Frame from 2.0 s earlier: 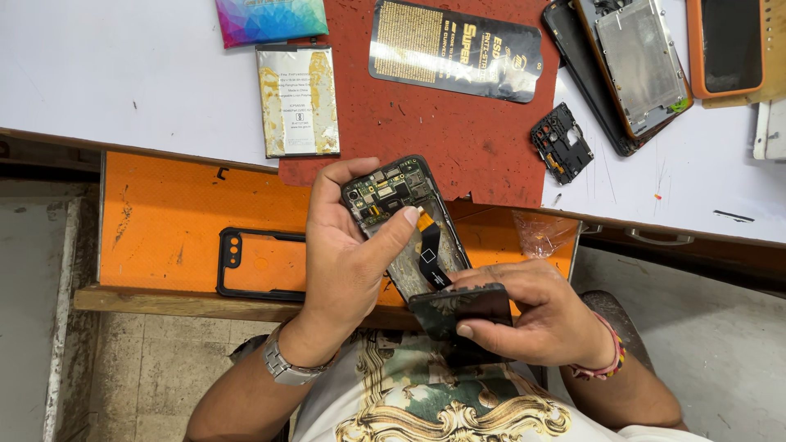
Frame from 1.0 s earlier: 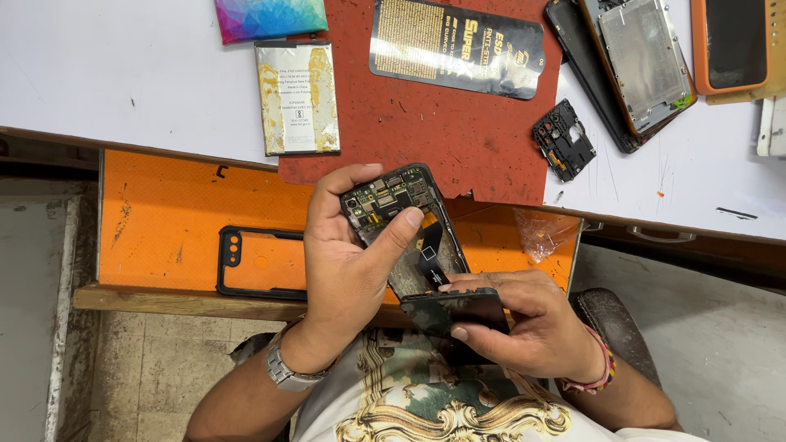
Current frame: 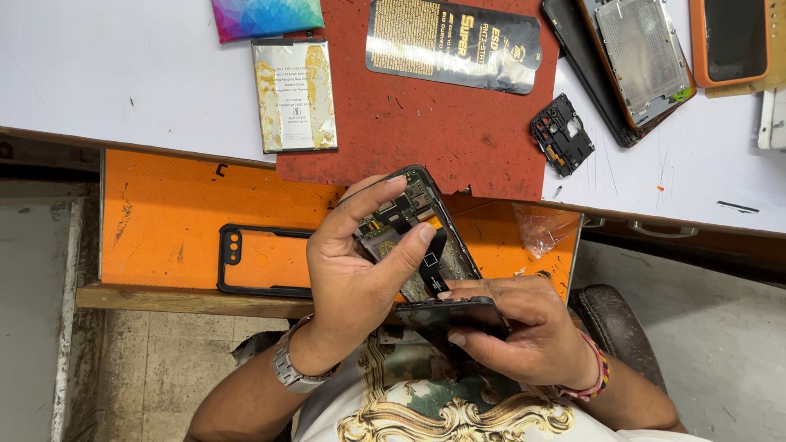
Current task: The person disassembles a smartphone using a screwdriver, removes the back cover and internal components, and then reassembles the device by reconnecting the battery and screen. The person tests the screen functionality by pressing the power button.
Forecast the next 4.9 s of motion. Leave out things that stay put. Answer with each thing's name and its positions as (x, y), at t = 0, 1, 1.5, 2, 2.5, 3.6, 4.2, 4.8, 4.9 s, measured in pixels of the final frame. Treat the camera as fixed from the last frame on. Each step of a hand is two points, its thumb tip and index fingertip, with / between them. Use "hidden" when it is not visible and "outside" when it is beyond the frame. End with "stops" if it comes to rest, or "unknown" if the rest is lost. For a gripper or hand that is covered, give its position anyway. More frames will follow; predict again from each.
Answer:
opened smartphone body with circuit board: (415, 236) (405, 244) (401, 257) (401, 260) (399, 218) (424, 224) (424, 225) stops
black phone display screen: (454, 323) (455, 321) (457, 318) (456, 318) (458, 280) (477, 258) (476, 267) (483, 278) (483, 283)
left hand: (425, 234)/(406, 185) (420, 246)/(340, 173) (427, 264)/(363, 193) (427, 264)/(364, 184) (415, 211)/(347, 136) (448, 223)/(392, 163) (450, 226)/(396, 167) (448, 230)/(390, 174) (446, 229)/(387, 172)
right hand: (461, 339)/(452, 306) (459, 340)/(451, 310) (458, 338)/(451, 306) (458, 341)/(450, 307) (468, 294)/(461, 262) (455, 258)/(465, 205) (452, 270)/(459, 217) (451, 280)/(472, 229) (451, 287)/(468, 234)

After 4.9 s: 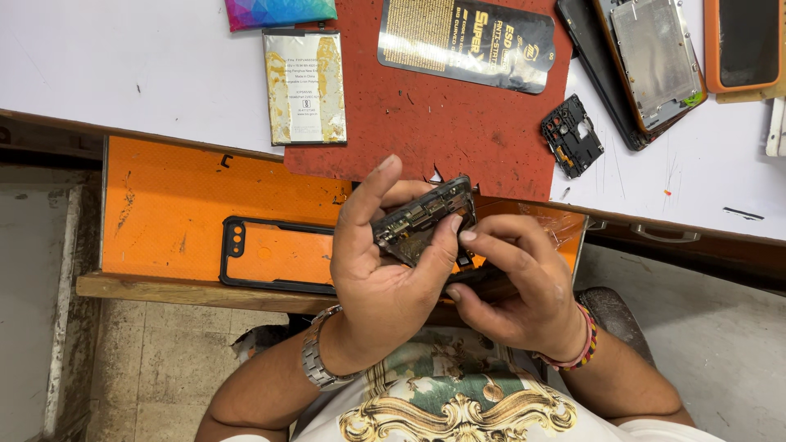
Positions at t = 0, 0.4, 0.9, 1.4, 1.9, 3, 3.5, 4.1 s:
opened smartphone body with circuit board: (425, 227) (424, 228) (426, 228) (426, 229) (427, 233) (428, 228) (423, 223) (498, 168)
black phone display screen: (485, 282) (473, 292) (472, 293) (469, 299) (466, 302) (457, 301) (468, 275) (502, 252)
left hand: (450, 227)/(393, 168) (448, 225)/(392, 162) (455, 230)/(401, 162) (454, 228)/(400, 158) (452, 233)/(400, 169) (458, 230)/(405, 127) (447, 200)/(407, 139) (494, 146)/(491, 82)
right hand: (452, 286)/(472, 233) (452, 305)/(457, 254) (457, 309)/(455, 257) (456, 314)/(459, 263) (453, 318)/(455, 268) (450, 317)/(451, 269) (473, 282)/(484, 241) (524, 232)/(542, 195)

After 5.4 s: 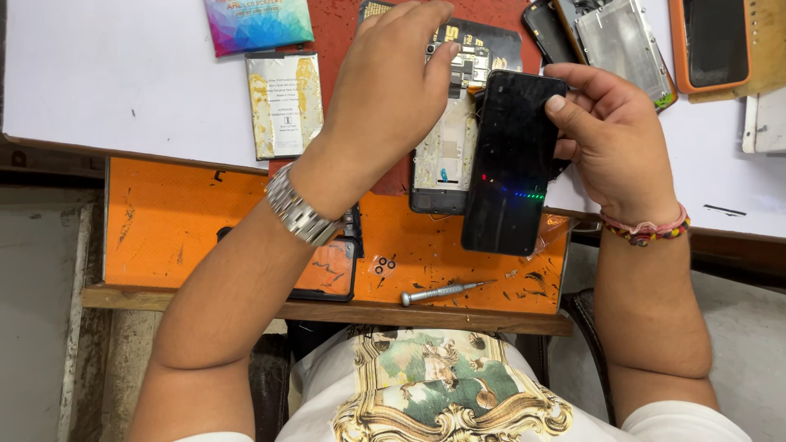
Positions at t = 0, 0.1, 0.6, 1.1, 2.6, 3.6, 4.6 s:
black phone display screen: (512, 163) (516, 162) (528, 163) (529, 161) (518, 167) (535, 139) (526, 126)
silver phone battery: (285, 104) (285, 104) (285, 104) (285, 104) (441, 153) (446, 150) (454, 134)
left hand: (452, 46)/(450, 7) (431, 56)/(429, 13) (277, 212)/(273, 187) (291, 181)/(252, 144) (437, 208)/(422, 128) (436, 205)/(422, 127) (443, 194)/(441, 137)
right hand: (552, 100)/(547, 71) (547, 98)/(551, 67) (547, 103)/(564, 77) (591, 142)/(613, 110) (490, 224)/(506, 133) (573, 193)/(569, 155) (554, 165)/(572, 143)

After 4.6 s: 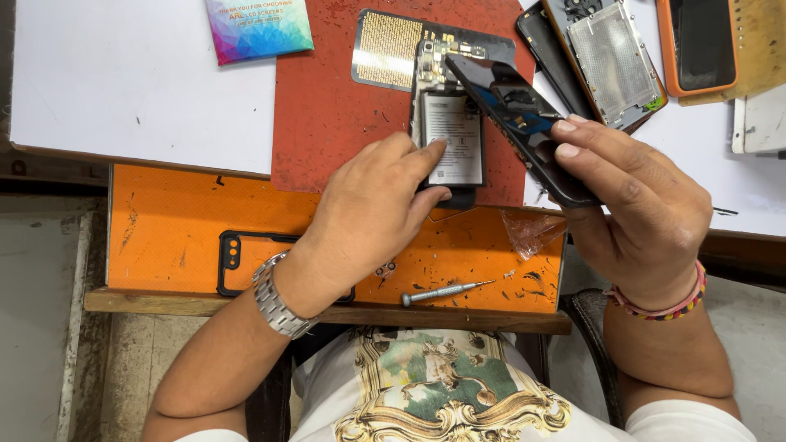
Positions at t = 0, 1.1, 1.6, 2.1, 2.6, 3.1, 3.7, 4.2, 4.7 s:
black phone display screen: (522, 130) (515, 141) (515, 145) (539, 139) (536, 136) (528, 132) (527, 135) (520, 136) (478, 150)
left hand: (442, 197)/(439, 142) (441, 185)/(431, 158) (446, 183)/(431, 167) (450, 168)/(436, 112) (437, 150)/(422, 72) (427, 150)/(412, 84) (428, 150)/(410, 80) (436, 159)/(413, 78) (405, 208)/(390, 141)
right hand: (550, 167)/(566, 146) (542, 177)/(558, 155) (547, 181)/(561, 161) (577, 183)/(596, 156) (576, 192)/(596, 165) (563, 195)/(580, 167) (560, 199)/(580, 168) (548, 204)/(568, 173) (485, 226)/(489, 195)

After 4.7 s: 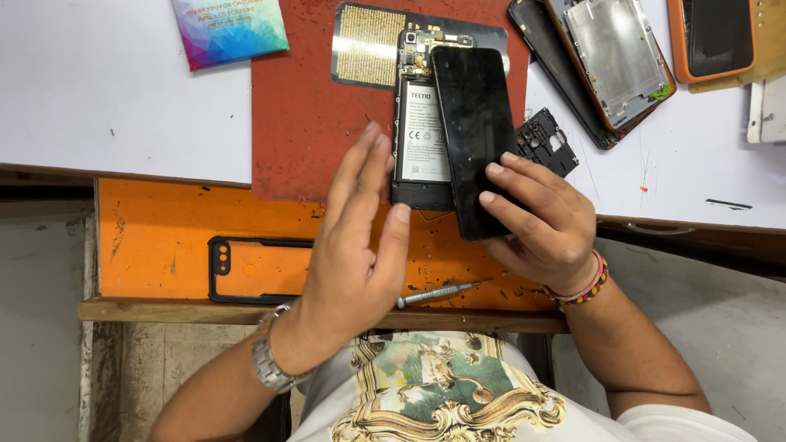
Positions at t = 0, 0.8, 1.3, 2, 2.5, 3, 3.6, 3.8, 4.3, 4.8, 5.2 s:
opened smartphone body with circuit board: (427, 122) (431, 132) (451, 132) (464, 172) (473, 173) (486, 167) (495, 163) (496, 160) (488, 166) stops
black phone display screen: (476, 141) (483, 136) (490, 126) (481, 150) (491, 153) (503, 147) (508, 142) (512, 137) (514, 139) (518, 143) (521, 144)
silver precision screwdriver: (440, 292) (440, 292) (440, 292) (440, 292) (440, 292) (440, 292) (440, 292) (440, 292) (440, 292) (441, 290) (455, 287)
left hand: (399, 207)/(381, 138) (396, 225)/(387, 182) (439, 206)/(432, 145) (437, 163)/(439, 121) (445, 171)/(427, 153) (451, 164)/(443, 151) (450, 164)/(462, 147) (451, 168)/(448, 153) (444, 167)/(447, 151) stops
right hand: (485, 220)/(487, 190) (484, 242)/(477, 172) (471, 194)/(496, 122) (531, 176)/(509, 145) (525, 182)/(515, 143) (527, 171)/(534, 129) (544, 133)/(543, 104) (552, 119)/(547, 100) (556, 119)/(555, 95) (466, 295)/(457, 277) (468, 299)/(457, 284)

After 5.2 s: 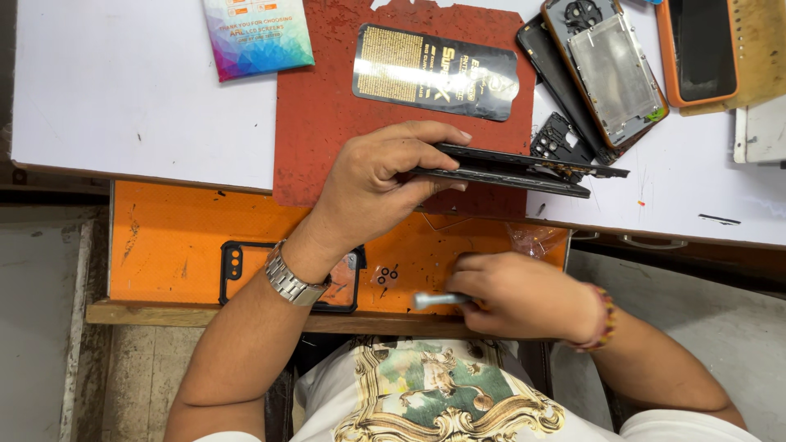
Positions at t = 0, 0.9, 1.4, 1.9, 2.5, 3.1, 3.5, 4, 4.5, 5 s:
opened smartphone body with circuit board: (499, 179) (496, 175) (492, 184) (488, 201) (482, 242) (482, 270) (482, 273) (484, 271) stops
black phone display screen: (523, 160) (517, 157) (514, 166) (517, 184) (514, 201) (513, 225) stops
silver precision screwdriver: (457, 298) (591, 231) (587, 241) (577, 262) (554, 317) (504, 299) (498, 295) (500, 293) stops
left hand: (445, 179)/(454, 168) (455, 182)/(461, 167) (449, 188)/(458, 174) (450, 209)/(452, 192) (432, 245)/(429, 232) (435, 272)/(429, 265) (438, 274)/(431, 271) (437, 272)/(432, 267) (439, 271)/(432, 268) (437, 265)/(430, 262)
right hand: (469, 311)/(457, 296) (529, 205)/(564, 213) (525, 218)/(561, 223) (522, 236)/(549, 247) (494, 293)/(522, 295) (486, 324)/(519, 328) (490, 323)/(520, 327) (487, 315)/(521, 325) (491, 312)/(524, 322) (489, 314)/(525, 320)

